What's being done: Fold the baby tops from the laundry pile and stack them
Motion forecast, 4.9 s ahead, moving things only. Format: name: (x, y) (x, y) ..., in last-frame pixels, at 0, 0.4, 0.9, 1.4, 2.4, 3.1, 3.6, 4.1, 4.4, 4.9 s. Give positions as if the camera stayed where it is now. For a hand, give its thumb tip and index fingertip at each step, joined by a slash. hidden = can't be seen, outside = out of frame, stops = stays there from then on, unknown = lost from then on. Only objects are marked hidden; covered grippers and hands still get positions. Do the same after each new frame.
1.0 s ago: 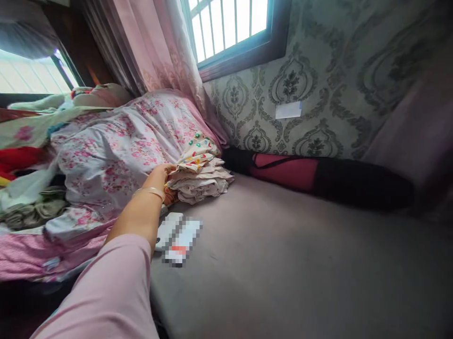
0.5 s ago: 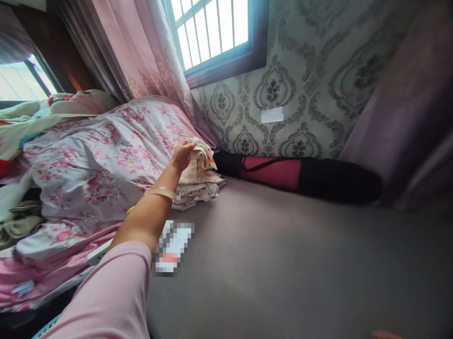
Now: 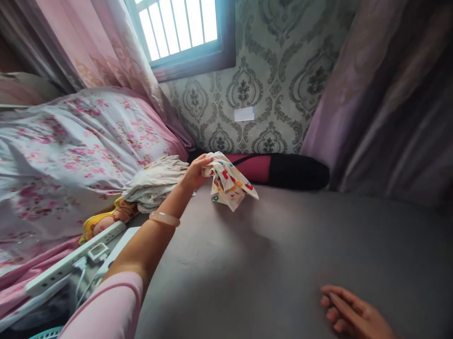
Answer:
white baby shirt with colorful letter print: (228, 181) (250, 201) (269, 219) (280, 219) (302, 232) (281, 251) (281, 259) (281, 258) (279, 251) (280, 248)
left hand: (215, 159)/(211, 160) (245, 182)/(243, 181) (261, 190)/(270, 197) (287, 224)/(286, 212) (308, 238)/(306, 234) (248, 223)/(246, 227) (251, 226)/(253, 227) (269, 223)/(265, 224) (263, 211)/(259, 216) (264, 204)/(260, 209)
right hand: (326, 294)/(321, 293) (306, 267)/(303, 271) (283, 217)/(283, 221) (309, 206)/(310, 210) (340, 206)/(342, 210) (335, 247)/(331, 251) (328, 251)/(324, 255) (305, 237)/(306, 240) (312, 225)/(316, 230) (317, 219)/(321, 222)

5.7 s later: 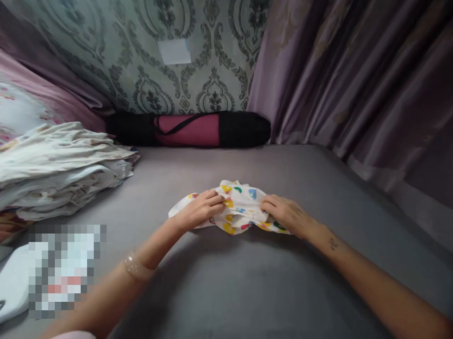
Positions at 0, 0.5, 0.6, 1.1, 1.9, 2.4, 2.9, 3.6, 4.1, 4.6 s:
left hand: (221, 210)/(225, 213) (225, 214)/(224, 215) (232, 219)/(230, 217) (231, 220)/(229, 223) (226, 218)/(229, 219) (227, 219)/(229, 221) (226, 219)/(228, 220) (227, 220)/(235, 221) (235, 230)/(234, 233) (223, 239)/(236, 226)
right hand: (269, 211)/(260, 214) (262, 215)/(257, 217) (247, 216)/(246, 220) (241, 224)/(246, 228) (245, 221)/(244, 223) (245, 222)/(246, 226) (245, 224)/(246, 225) (250, 221)/(246, 224) (246, 228)/(242, 232) (248, 236)/(240, 232)

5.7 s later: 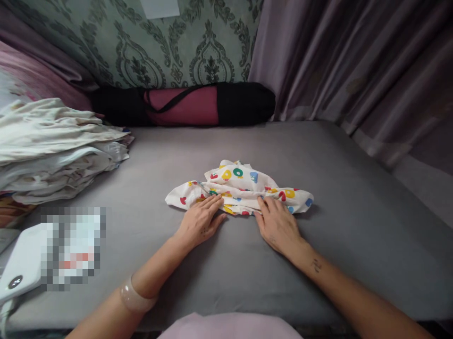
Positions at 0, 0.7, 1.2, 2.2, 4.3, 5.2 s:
white baby shirt with colorful letter print: (239, 189) (238, 189) (240, 189) (240, 165) (251, 103) (254, 233)
left hand: (225, 216)/(226, 200) (234, 214)/(240, 206) (211, 202)/(221, 196) (198, 131)/(201, 124) outside unknown
right hand: (255, 212)/(257, 198) (235, 218)/(235, 201) (271, 209)/(260, 200) (285, 132)/(272, 129) outside unknown

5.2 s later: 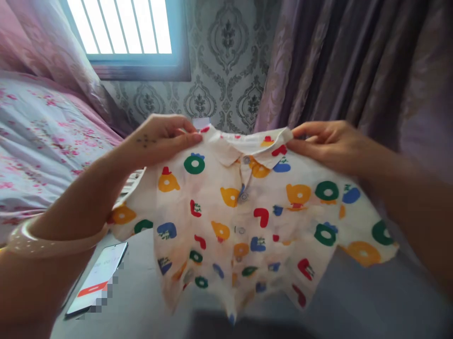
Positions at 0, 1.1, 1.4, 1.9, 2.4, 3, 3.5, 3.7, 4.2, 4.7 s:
white baby shirt with colorful letter print: (242, 221) (244, 250) (242, 247) (241, 246) (240, 248) (238, 248) (238, 249) (238, 251) (238, 248) (239, 242)
left hand: (200, 138)/(195, 144) (225, 201)/(222, 203) (224, 199)/(221, 201) (204, 203)/(200, 207) (195, 203)/(193, 205) (196, 204)/(194, 207) (219, 203)/(220, 203) (230, 209)/(227, 204) (228, 210)/(228, 204) (191, 246)/(187, 250)
right hand: (286, 144)/(279, 145) (252, 203)/(252, 205) (251, 202)/(252, 204) (275, 207)/(276, 213) (279, 209)/(280, 210) (281, 211)/(282, 211) (262, 206)/(259, 205) (251, 211)/(253, 205) (290, 219)/(291, 212) (287, 269)/(297, 286)

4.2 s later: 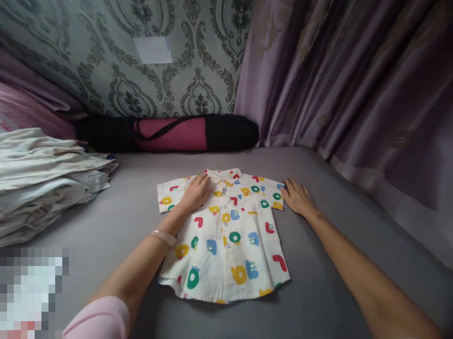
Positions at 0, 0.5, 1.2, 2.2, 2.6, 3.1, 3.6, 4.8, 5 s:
left hand: (210, 189)/(210, 180) (158, 253)/(158, 250) (162, 286)/(169, 266) (141, 274)/(144, 277) (209, 235)/(205, 214) (184, 241)/(183, 220) (171, 229)/(168, 235) (162, 277)/(157, 252) (154, 282)/(154, 256)
right hand: (284, 191)/(285, 182) (282, 255)/(291, 268) (280, 261)/(283, 256) (281, 251)/(285, 262) (227, 214)/(227, 199) (256, 310)/(237, 280) (270, 216)/(272, 221) (240, 212)/(237, 197) (237, 218)/(235, 201)

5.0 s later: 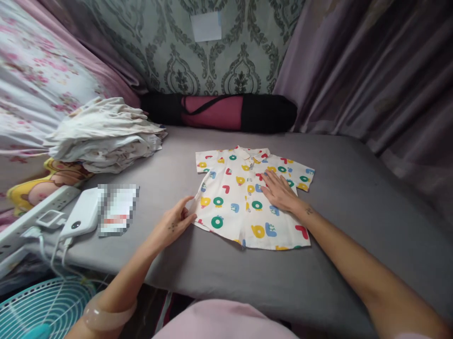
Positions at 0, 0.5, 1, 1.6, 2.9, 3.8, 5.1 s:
left hand: (195, 213)/(194, 199) (191, 214)/(190, 201) (189, 214)/(191, 202) (189, 214)/(193, 213) (201, 154)/(200, 156) (245, 157)/(240, 148) (233, 247)/(244, 235)
right hand: (262, 188)/(262, 175) (261, 244)/(251, 219) (231, 186)/(223, 180) (200, 202)/(201, 187) (232, 159)/(236, 151) (253, 153)/(260, 148) (256, 247)/(252, 238)

